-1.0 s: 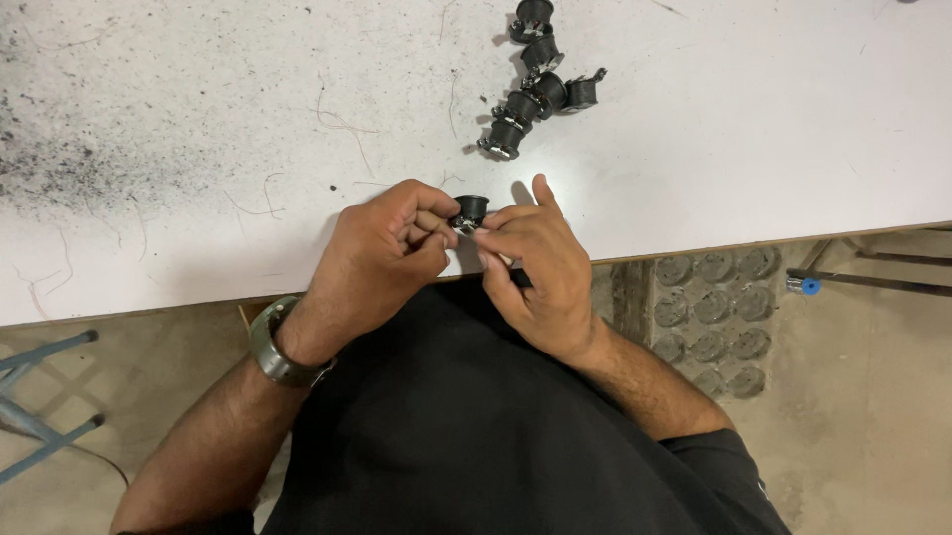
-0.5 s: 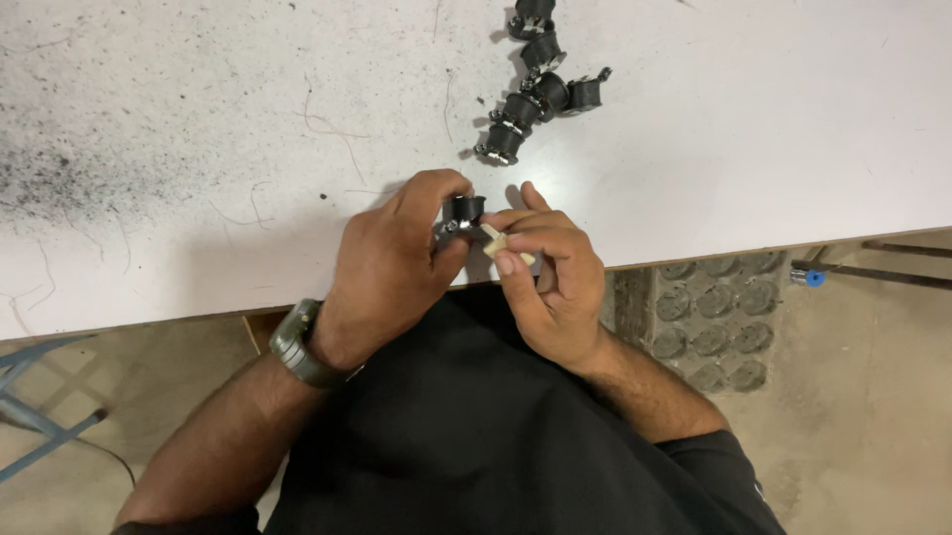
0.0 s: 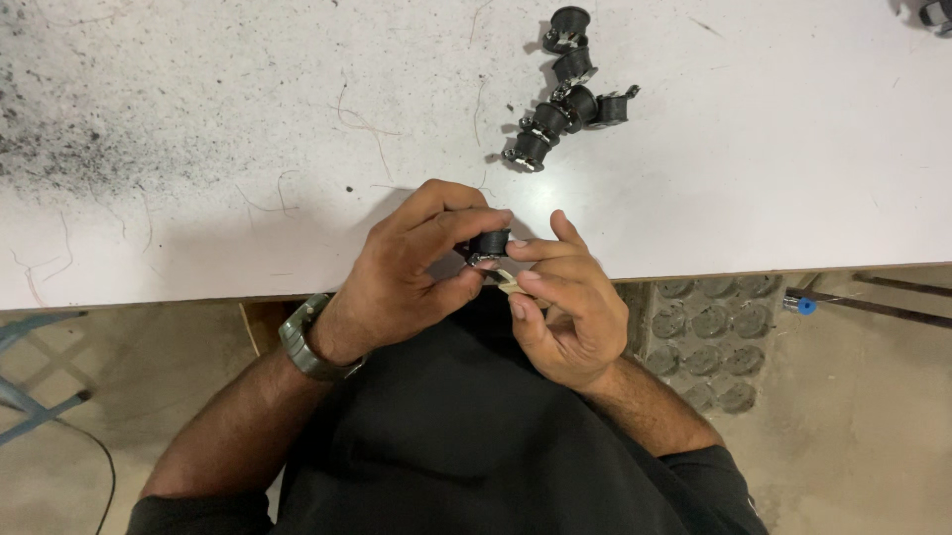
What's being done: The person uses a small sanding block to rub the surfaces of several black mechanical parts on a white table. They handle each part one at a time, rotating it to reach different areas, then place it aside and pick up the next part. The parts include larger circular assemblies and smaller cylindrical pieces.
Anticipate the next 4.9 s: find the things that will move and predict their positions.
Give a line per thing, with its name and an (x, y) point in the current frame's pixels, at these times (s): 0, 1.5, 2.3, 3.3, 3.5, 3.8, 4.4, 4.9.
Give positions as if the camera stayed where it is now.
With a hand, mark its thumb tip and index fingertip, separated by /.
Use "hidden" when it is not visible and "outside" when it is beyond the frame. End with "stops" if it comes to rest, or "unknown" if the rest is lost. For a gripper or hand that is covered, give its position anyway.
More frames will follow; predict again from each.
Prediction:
small sanding blade with taped grip: (503, 279) (501, 277) (501, 273) (688, 213) (689, 210) (712, 227) (730, 187) (615, 125)
bunch of black cylindrical parts: (565, 98) (565, 98) (565, 98) (605, 68) outside outside hidden hidden
left hand: (478, 268)/(503, 219) (480, 263)/(500, 217) (480, 263)/(501, 215) (632, 129)/(641, 43) unknown
right hand: (512, 290)/(527, 276) (503, 289)/(519, 282) (513, 287)/(524, 273) (698, 231)/(720, 214) (696, 235)/(723, 219) (719, 245)/(746, 232) (733, 208)/(754, 189) (622, 125)/(622, 103)

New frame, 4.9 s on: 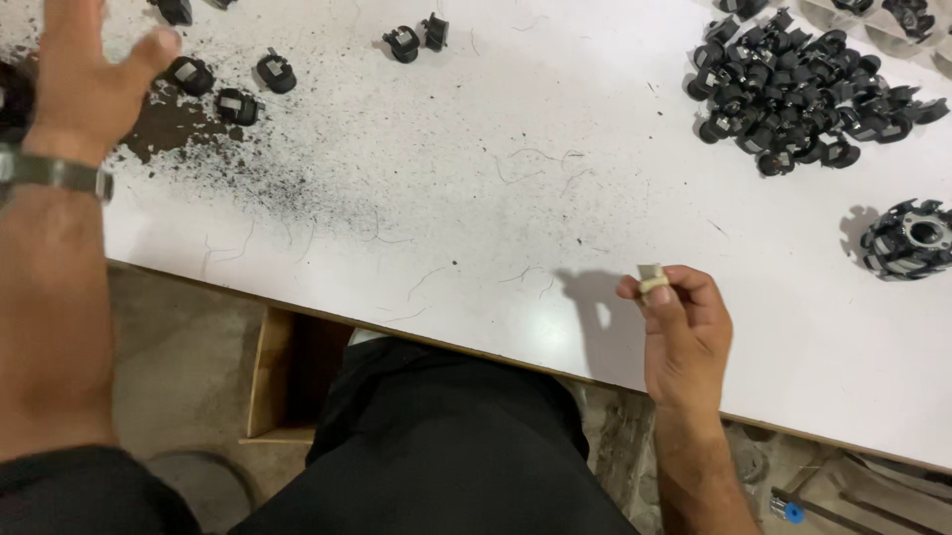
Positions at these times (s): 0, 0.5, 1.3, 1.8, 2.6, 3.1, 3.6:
small sanding blade with taped grip: (653, 281) (380, 289) (602, 320) (537, 302) (596, 351) (532, 362) (531, 366)
small black cylindrical part: (235, 106) (332, 175) (449, 260) (506, 329) (519, 330) stops
small black cylindrical part: (275, 71) (359, 139) (492, 245) stops
right hand: (658, 282)/(660, 267) (403, 276)/(400, 269) (604, 345)/(604, 334) (509, 352)/(527, 314) (554, 367)/(574, 349) (525, 364)/(536, 359) (523, 370)/(533, 364)

